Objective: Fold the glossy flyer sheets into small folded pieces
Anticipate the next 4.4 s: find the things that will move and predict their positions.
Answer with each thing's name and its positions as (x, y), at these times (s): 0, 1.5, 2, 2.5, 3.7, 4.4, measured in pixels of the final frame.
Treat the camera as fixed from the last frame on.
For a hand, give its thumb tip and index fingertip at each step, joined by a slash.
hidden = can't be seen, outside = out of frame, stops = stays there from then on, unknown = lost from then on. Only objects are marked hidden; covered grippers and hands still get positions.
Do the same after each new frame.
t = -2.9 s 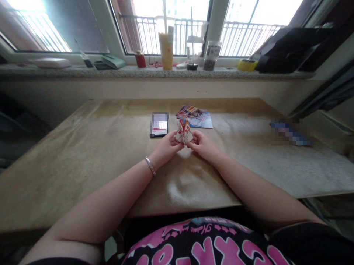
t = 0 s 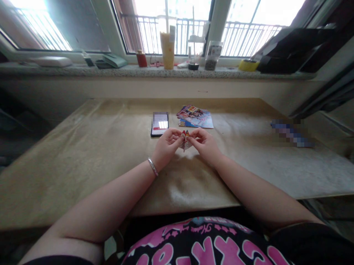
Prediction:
left hand: (186, 138)/(182, 137) (186, 141)/(183, 141) (188, 141)/(184, 141) (187, 141)/(184, 138) (183, 145)/(187, 134) (183, 146)/(188, 139)

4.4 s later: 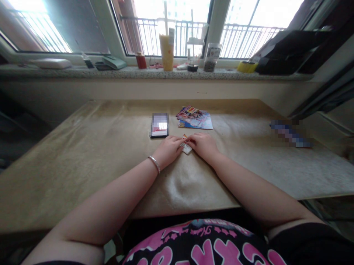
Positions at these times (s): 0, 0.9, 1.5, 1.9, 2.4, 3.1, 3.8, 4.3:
left hand: (183, 147)/(188, 141) (184, 147)/(187, 147) (180, 154)/(186, 150) (178, 158)/(187, 153) (183, 158)/(190, 151) (181, 155)/(188, 146) (182, 151)/(183, 148) (180, 148)/(180, 149)
right hand: (186, 143)/(186, 142) (186, 142)/(184, 136) (185, 151)/(185, 135) (186, 153)/(186, 135) (191, 143)/(186, 133) (193, 141)/(189, 138) (190, 152)/(185, 149) (192, 147)/(190, 148)

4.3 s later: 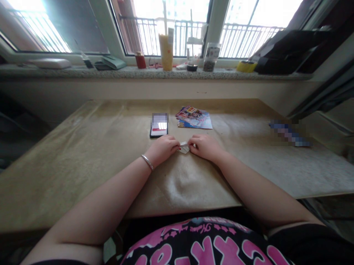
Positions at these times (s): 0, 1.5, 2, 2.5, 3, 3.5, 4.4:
left hand: (179, 148)/(179, 149) (175, 146)/(176, 149) (176, 144)/(175, 147) (173, 144)/(170, 147) (174, 144)/(170, 147) (173, 144)/(173, 147) (177, 148)/(178, 149)

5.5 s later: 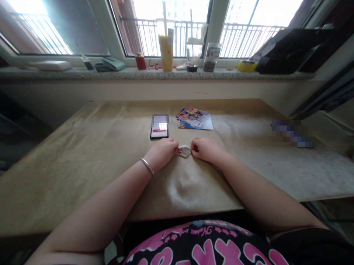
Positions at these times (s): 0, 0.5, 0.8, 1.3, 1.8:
left hand: (175, 149)/(174, 152) (174, 149)/(175, 152) (176, 148)/(176, 151) (172, 147)/(170, 151) (183, 152)/(183, 148)

